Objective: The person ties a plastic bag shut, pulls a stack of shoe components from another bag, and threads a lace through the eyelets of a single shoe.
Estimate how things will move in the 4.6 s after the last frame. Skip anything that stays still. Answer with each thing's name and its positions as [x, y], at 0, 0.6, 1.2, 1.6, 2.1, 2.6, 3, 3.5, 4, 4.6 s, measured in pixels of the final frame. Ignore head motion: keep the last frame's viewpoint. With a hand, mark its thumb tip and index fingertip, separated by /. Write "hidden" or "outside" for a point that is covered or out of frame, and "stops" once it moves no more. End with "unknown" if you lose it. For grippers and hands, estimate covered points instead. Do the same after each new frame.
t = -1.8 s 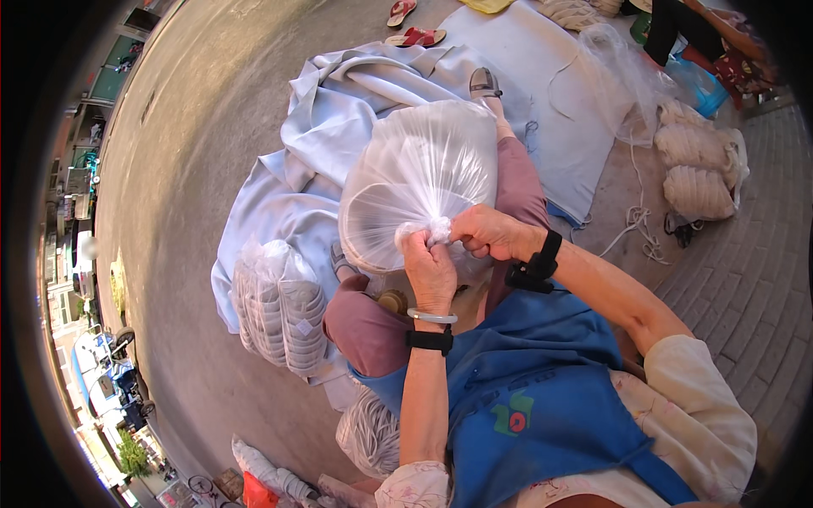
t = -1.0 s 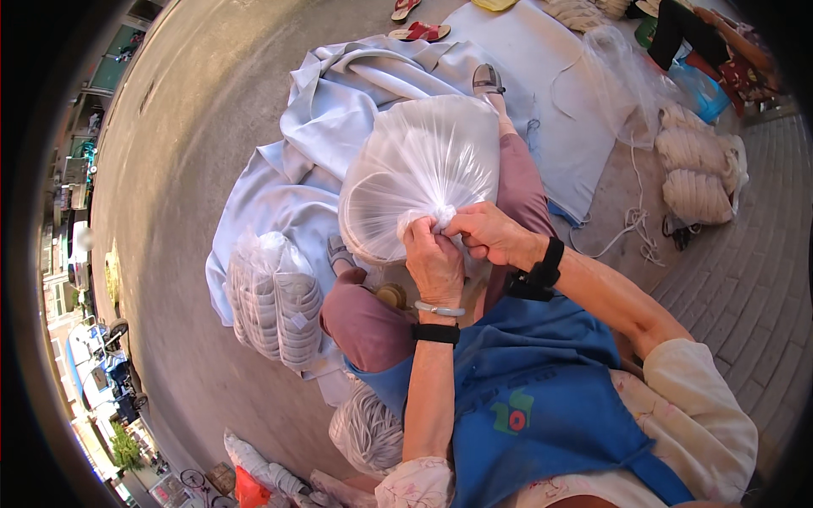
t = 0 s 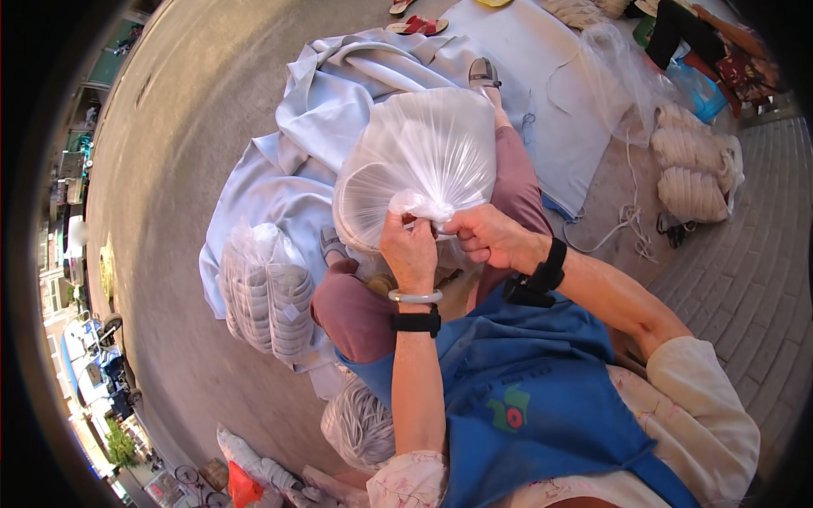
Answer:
clear plastic bag of beige laces: [415, 169] [420, 166] [418, 167] [422, 167] [451, 155] [434, 157] [418, 168] [394, 172] [469, 111] [564, 178]
left hand: [423, 218]/[417, 213] [447, 234]/[446, 194] [454, 229]/[465, 199] [443, 223]/[447, 203] [443, 215]/[429, 209] [436, 230]/[427, 215] [347, 262]/[338, 252] [324, 340]/[316, 337] [319, 343]/[312, 338] [311, 345]/[308, 341]
right hand: [448, 227]/[462, 229] [454, 222]/[453, 232] [462, 223]/[465, 234] [459, 232]/[464, 239] [466, 210]/[457, 192] [438, 236]/[402, 211] [425, 228]/[418, 207] [417, 102]/[434, 109] [606, 101]/[608, 99] [632, 155]/[639, 162]

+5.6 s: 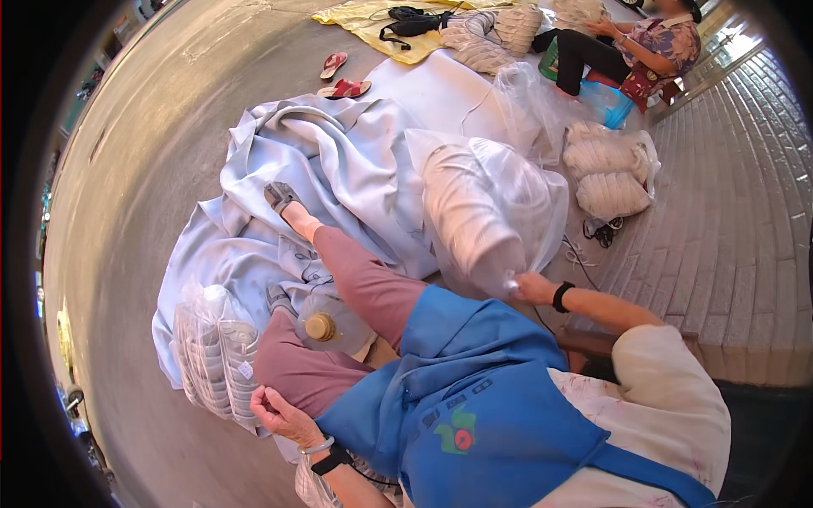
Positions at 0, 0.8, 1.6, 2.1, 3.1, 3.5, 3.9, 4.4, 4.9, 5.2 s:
clear plastic bag of beige laces: [485, 213] [484, 208] [476, 211] [480, 211] [480, 210] [474, 216] [479, 198] [479, 205] stops
left hand: [266, 391]/[264, 389] [260, 393]/[257, 392] [265, 391]/[262, 393] [398, 334]/[393, 328] [301, 385]/[298, 388] stops
right hand: [515, 294]/[514, 287] [439, 271]/[438, 236] [490, 227]/[486, 207] [507, 208]/[515, 190] [435, 246]/[434, 215] [411, 288]/[404, 266] [493, 232]/[504, 205] [516, 214]/[536, 195] [514, 218]/[530, 200] [497, 210]/[510, 187]

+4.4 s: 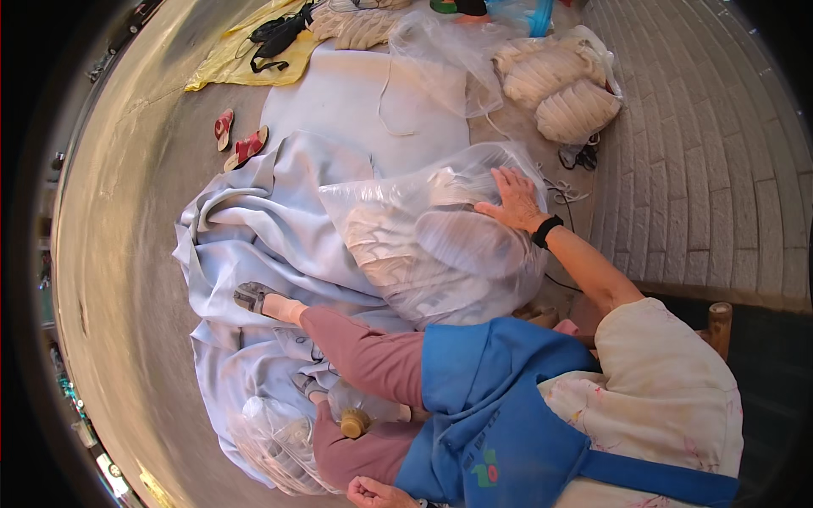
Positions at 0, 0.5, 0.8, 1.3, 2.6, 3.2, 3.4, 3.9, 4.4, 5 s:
clear plastic bag of beige laces: [438, 235] [437, 237] [440, 238] [433, 238] [398, 294] stops
loose bundle of white laces: hidden hidden hidden hidden outside outside [430, 506] [430, 505] outside outside
left hand: [360, 477]/[359, 478] [363, 475]/[358, 476] [362, 477]/[361, 477] [359, 475]/[358, 476] outside [478, 506]/outside [458, 498]/outside [460, 505]/[459, 504] outside outside
right hand: [484, 201]/[497, 168] [484, 207]/[493, 176] [462, 209]/[464, 175] [459, 184]/[468, 175] [439, 242]/[425, 222] [417, 405]/[414, 398] [425, 399]/[423, 390] [432, 392]/[426, 390] [430, 395]/[427, 392] [428, 387]/[425, 383]

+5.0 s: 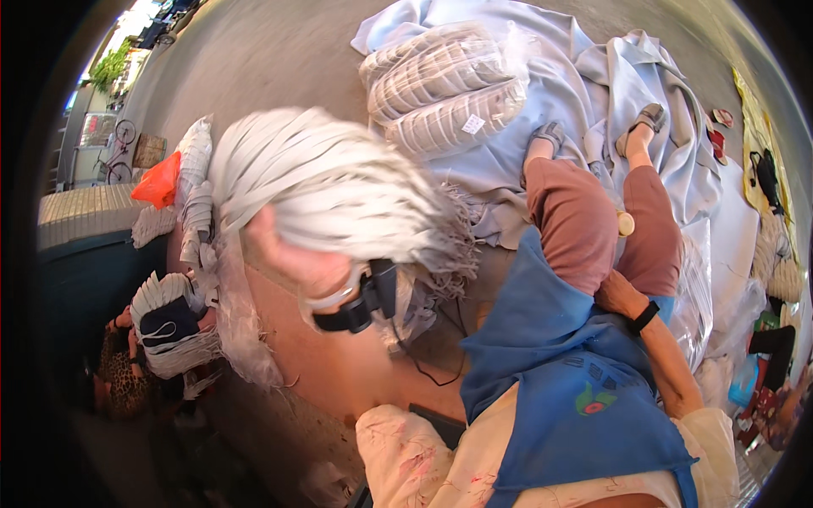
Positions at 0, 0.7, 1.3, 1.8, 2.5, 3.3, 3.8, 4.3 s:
clear plastic bag of white lace bundles: [445, 89] [445, 89] [445, 89] [443, 94] [452, 92] [546, 83] [538, 128] [527, 143]
loose bundle of white laces: [337, 190] [389, 233] [396, 236] [390, 238] [391, 237] [379, 235] [383, 256] [383, 256]
left hand: [263, 206]/[266, 164] [383, 277]/[355, 271] [417, 288]/[371, 271] [417, 290]/[372, 275] [417, 288]/[372, 271] [418, 276]/[375, 256] [395, 283]/[360, 269] [460, 440]/[457, 447]
right hand: [590, 293]/[589, 288] [614, 254]/[610, 250] [583, 134]/[582, 123] [521, 97]/[536, 101] [517, 102]/[512, 104] [585, 110]/[577, 107] [596, 176]/[599, 180] [591, 169]/[589, 172]

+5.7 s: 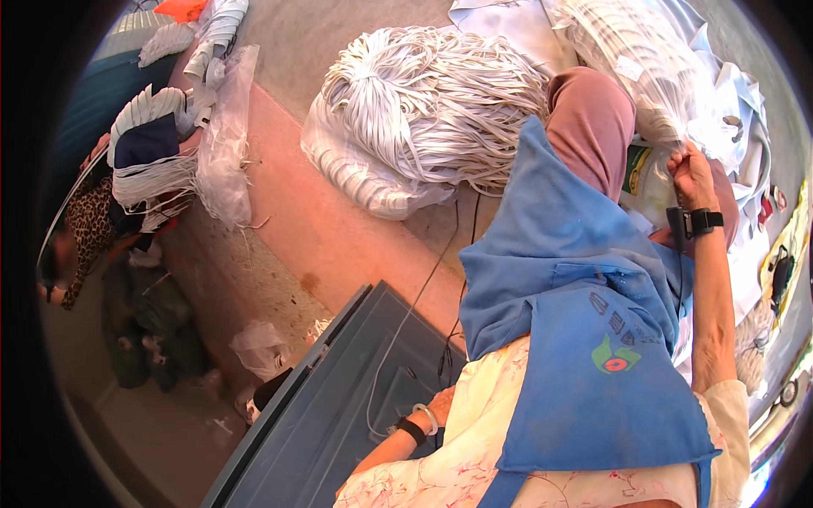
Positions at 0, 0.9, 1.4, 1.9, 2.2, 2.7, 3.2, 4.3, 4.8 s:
clear plastic bag of white lace bundles: [639, 74] [641, 73] [633, 67] [637, 67] [638, 67] [684, 87] [673, 82] [725, 112] [686, 93]
left hand: [470, 407]/[473, 390] [444, 388]/[442, 375] [467, 398]/[463, 390] [452, 402]/[450, 393] [436, 359]/[436, 350] [430, 193]/[430, 204] [683, 188]/[682, 180] [712, 142]/[696, 113] [685, 91]/[665, 86]
right hand: [682, 137]/[680, 141] [685, 140]/[684, 147] [680, 137]/[680, 143] [684, 137]/[683, 145] [663, 134]/[662, 142] [696, 146]/[688, 140] [692, 136]/[690, 135] [761, 115]/[757, 115] [731, 123]/[726, 107]

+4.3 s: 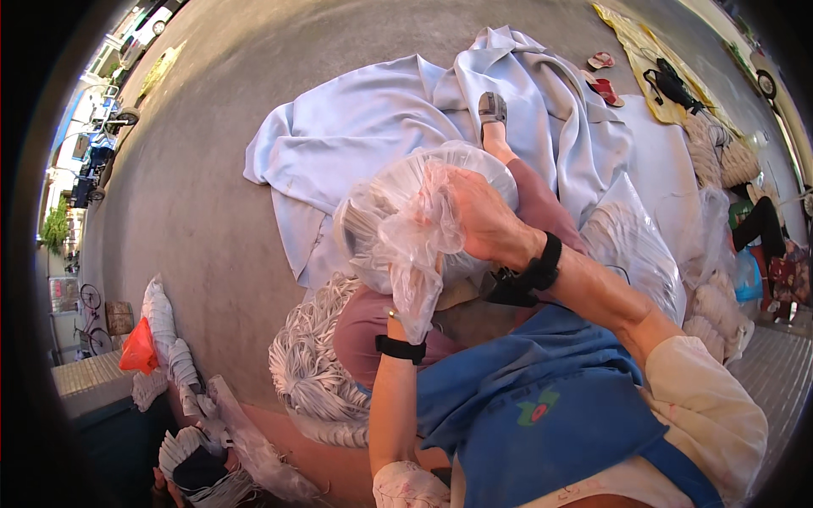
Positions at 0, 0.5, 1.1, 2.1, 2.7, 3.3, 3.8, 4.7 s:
left hand: [444, 248]/[424, 233] [406, 225]/[407, 224] [402, 230]/[403, 223] [454, 238]/[448, 219] [453, 215]/[444, 223] [458, 240]/[451, 217] [408, 221]/[417, 219] [428, 235]/[424, 223]
right hand: [431, 176]/[425, 189] [449, 190]/[440, 176] [431, 214]/[428, 191] [441, 252]/[427, 242] [471, 336]/[476, 326] [515, 195]/[499, 197] [454, 226]/[438, 193] [442, 229]/[434, 208]

